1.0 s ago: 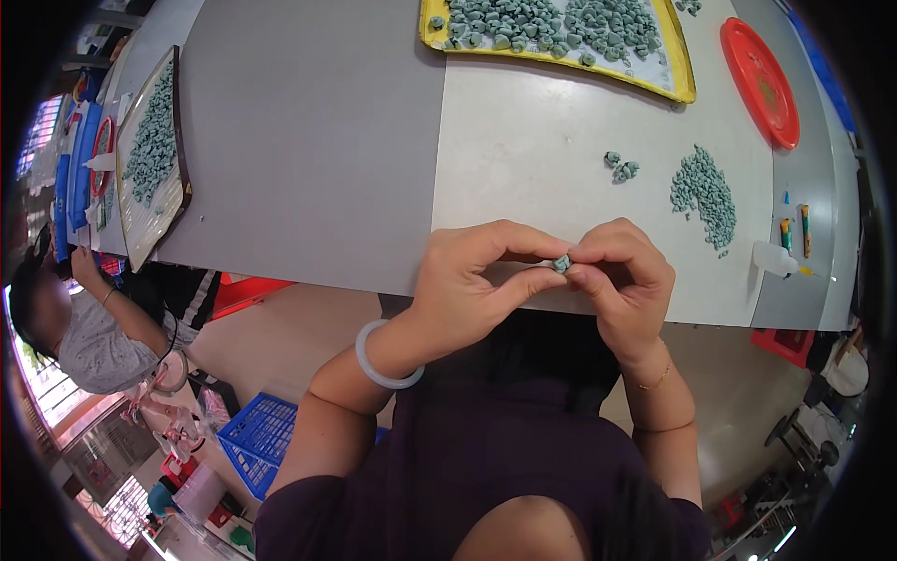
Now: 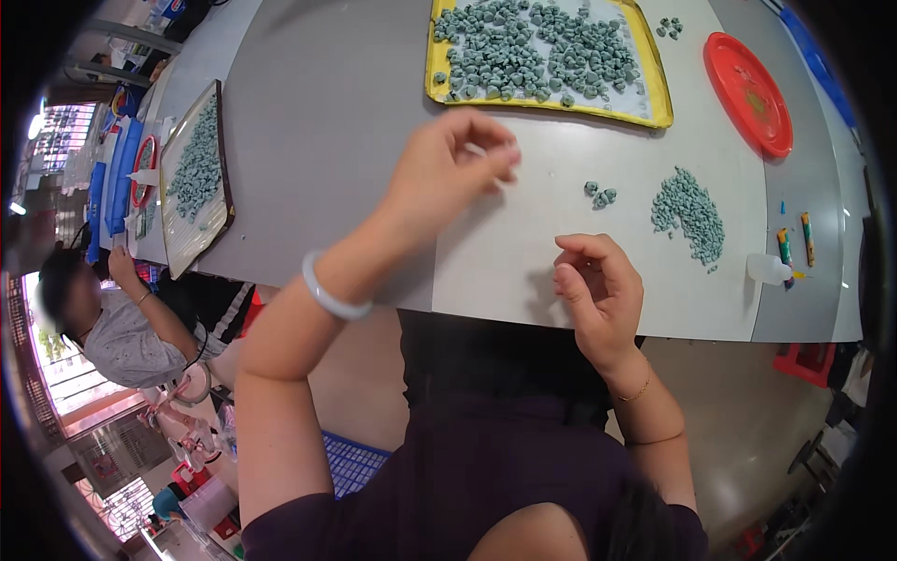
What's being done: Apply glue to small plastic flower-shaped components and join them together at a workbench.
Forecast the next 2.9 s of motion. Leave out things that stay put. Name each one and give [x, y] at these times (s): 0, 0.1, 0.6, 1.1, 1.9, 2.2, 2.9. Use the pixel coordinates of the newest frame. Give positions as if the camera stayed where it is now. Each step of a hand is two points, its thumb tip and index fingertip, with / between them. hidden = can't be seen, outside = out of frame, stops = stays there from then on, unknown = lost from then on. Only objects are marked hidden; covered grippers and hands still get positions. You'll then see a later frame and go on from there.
small green plastic flower piece: [591, 188] [591, 188] [572, 225] [549, 268] [547, 256] stops
white glue bottle with yellow needle tip: [767, 268] [767, 268] [767, 268] [757, 281] [637, 275] stops
left hand: [518, 159]/[513, 147] [498, 65]/[492, 61] [573, 193]/[577, 183] [543, 281]/[552, 254] [554, 273]/[552, 246] stops
right hand: [558, 269]/[560, 251] [560, 270]/[561, 248] [693, 306]/[719, 300] [748, 279]/[754, 254] [647, 275]/[641, 250] stops

